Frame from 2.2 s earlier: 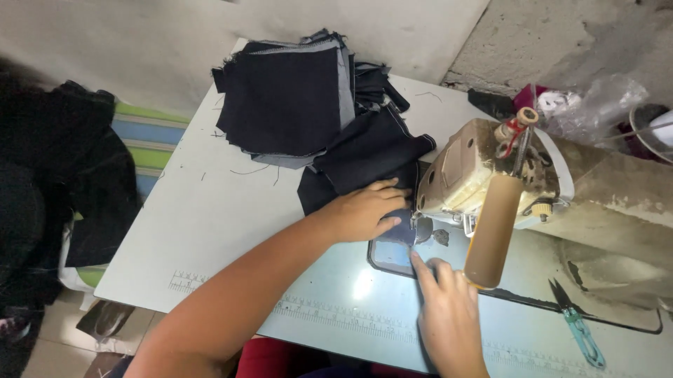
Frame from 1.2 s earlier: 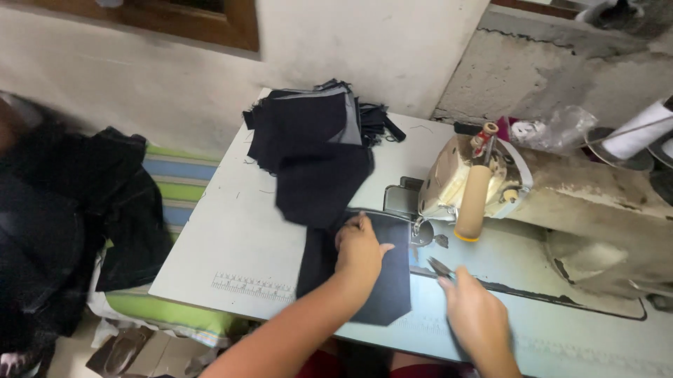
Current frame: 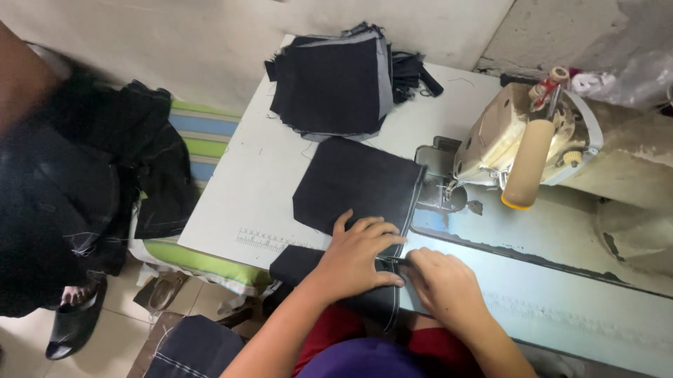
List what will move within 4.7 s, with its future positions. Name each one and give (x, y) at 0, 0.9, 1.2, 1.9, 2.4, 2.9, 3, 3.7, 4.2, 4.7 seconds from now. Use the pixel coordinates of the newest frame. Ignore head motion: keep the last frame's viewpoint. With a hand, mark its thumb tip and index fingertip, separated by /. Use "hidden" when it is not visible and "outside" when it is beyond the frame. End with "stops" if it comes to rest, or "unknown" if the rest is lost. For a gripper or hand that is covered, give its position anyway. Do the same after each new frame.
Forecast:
turquoise thread snips: (400, 262) hidden hidden (567, 274) stops
dark denim pocket piece with grey reverse: hidden hidden hidden (417, 263) (416, 244) (415, 239) (414, 240) (417, 240) (406, 239) (412, 250)
left hand: (403, 285)/(405, 244) (303, 51)/(296, 34) (350, 79)/(342, 71) (367, 281)/(370, 281) (368, 238)/(380, 230) (372, 231)/(376, 220) (373, 230)/(375, 220) (420, 251)/(427, 217) (377, 246)/(378, 213) (369, 223)/(373, 213)

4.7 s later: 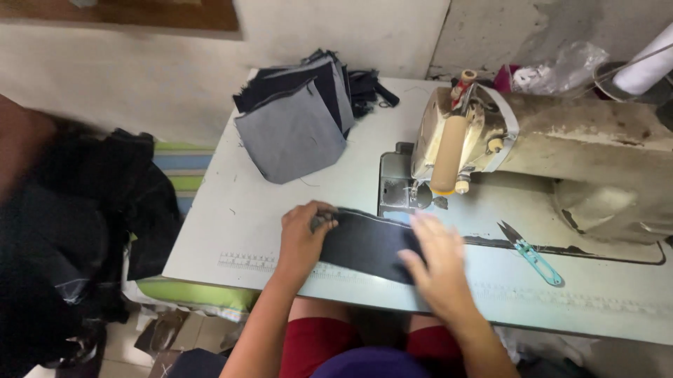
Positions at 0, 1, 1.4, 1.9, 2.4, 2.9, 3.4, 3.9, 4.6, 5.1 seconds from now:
dark denim pocket piece with grey reverse: (370, 246) (419, 252) (417, 237) (416, 215) (407, 189) (402, 168) (394, 150) stops
dark denim pocket piece with grey reverse: (291, 133) (291, 133) (291, 133) (291, 133) (291, 133) (291, 133) (287, 129) (370, 254) (376, 257) (376, 256)
left hand: (335, 228)/(336, 218) (401, 243)/(413, 217) (403, 225)/(414, 202) (399, 231)/(413, 217) (380, 223)/(406, 213) (384, 210)/(403, 199) (327, 167)/(334, 156) (342, 312)/(353, 275) (338, 262)/(352, 244) (341, 259)/(349, 239)
right hand: (407, 255)/(416, 219) (402, 284)/(406, 265) (424, 293)/(413, 263) (438, 284)/(410, 254) (438, 254)/(408, 227) (437, 237)/(410, 201) (425, 242)/(418, 205) (414, 307)/(405, 297) (422, 250)/(417, 236) (427, 252)/(414, 233)

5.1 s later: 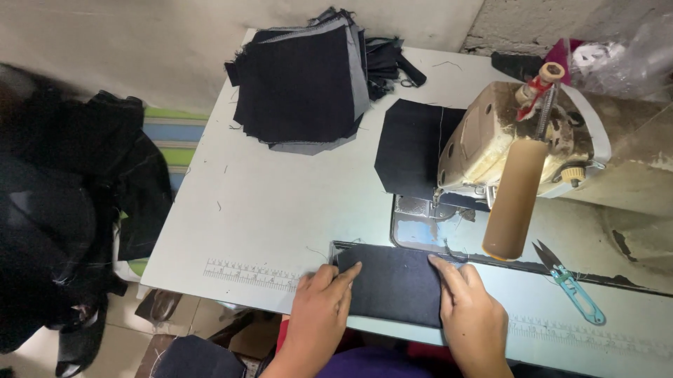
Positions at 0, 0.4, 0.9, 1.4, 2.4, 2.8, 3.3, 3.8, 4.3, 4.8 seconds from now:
dark denim pocket piece with grey reverse: (388, 285) (387, 284) (386, 287) (394, 293) (444, 343) (441, 298) (437, 273) (435, 250) (430, 216) (429, 197)
left hand: (346, 287)/(357, 263) (399, 295)/(411, 256) (349, 294)/(347, 255) (347, 279)/(335, 246) (381, 309)/(385, 303) (423, 295)/(438, 264) (426, 252)/(440, 224) (423, 249)/(437, 227) (411, 250)/(432, 232) (393, 239)/(426, 224)
right hand: (448, 283)/(434, 259) (443, 289)/(432, 255) (426, 306)/(431, 257) (481, 306)/(491, 267) (476, 366)/(476, 313) (424, 339)/(428, 316) (428, 309)/(430, 293) (423, 306)/(425, 292) (454, 304)/(427, 267) (457, 273)/(432, 232)

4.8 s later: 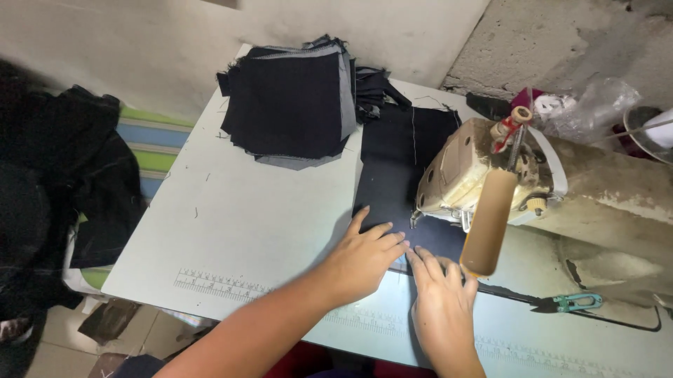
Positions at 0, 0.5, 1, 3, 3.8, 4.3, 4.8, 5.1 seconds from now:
dark denim pocket piece with grey reverse: (405, 139) (405, 139) (405, 139) hidden (364, 364) (379, 346) (400, 318) (415, 318)
dark denim pocket piece with grey reverse: (410, 218) (406, 193) (401, 178) (419, 297) (422, 275) (413, 241) (409, 210) (407, 189)
left hand: (375, 258)/(406, 245) (379, 210)/(406, 202) (421, 181)/(429, 170) (398, 269)/(415, 248) (400, 274)/(415, 250) (394, 270)/(409, 253) (397, 261)/(404, 247) (401, 258)/(407, 233)
right hand: (433, 293)/(411, 252) (451, 318)/(435, 273) (451, 308)/(438, 285) unknown

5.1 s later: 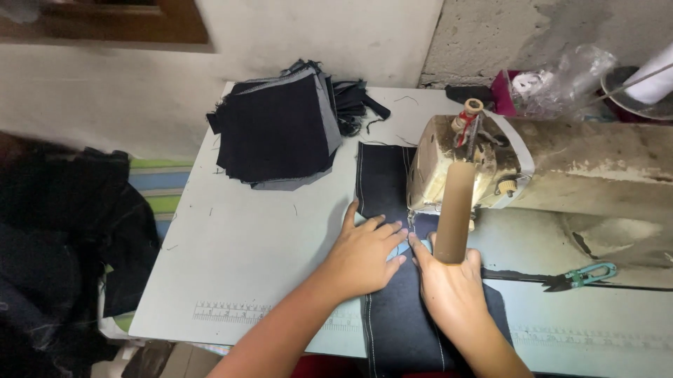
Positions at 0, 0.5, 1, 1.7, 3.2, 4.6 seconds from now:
turquoise thread snips: (582, 276) (582, 276) (582, 276) (582, 276) (577, 279) (423, 225)
dark denim pocket piece with grey reverse: (426, 315) (415, 307) (418, 296) (419, 289) (401, 204) (379, 186)
dark denim pocket piece with grey reverse: (394, 191) (394, 175) (394, 175) (394, 175) (394, 175) (334, 232)
left hand: (403, 258)/(405, 232) (412, 271)/(417, 241) (400, 262)/(413, 240) (413, 263)/(416, 232) (374, 234)/(404, 238) (372, 245)/(367, 237)
right hand: (421, 260)/(413, 235) (421, 300)/(430, 273) (404, 323)/(410, 312) (413, 325)/(415, 315) (596, 312)/(573, 269) (412, 243)/(424, 242)

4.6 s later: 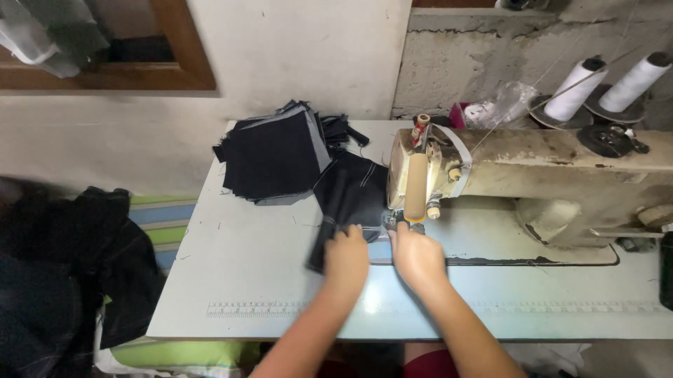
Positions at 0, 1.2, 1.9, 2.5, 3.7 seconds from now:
turquoise thread snips: (401, 220) (344, 281) (388, 317) (349, 352) (327, 369)
dark denim pocket piece with grey reverse: (363, 193) (329, 236) (352, 313) (301, 373) outside
dark denim pocket piece with grey reverse: (328, 231) (335, 319) (337, 343) outside outside
left hand: (361, 245)/(357, 239) (338, 301)/(327, 269) (304, 329)/(294, 338) outside outside
right hand: (393, 236)/(404, 237) (354, 284)/(353, 274) (388, 300)/(389, 292) (354, 337)/(356, 332) (332, 358)/(331, 359)

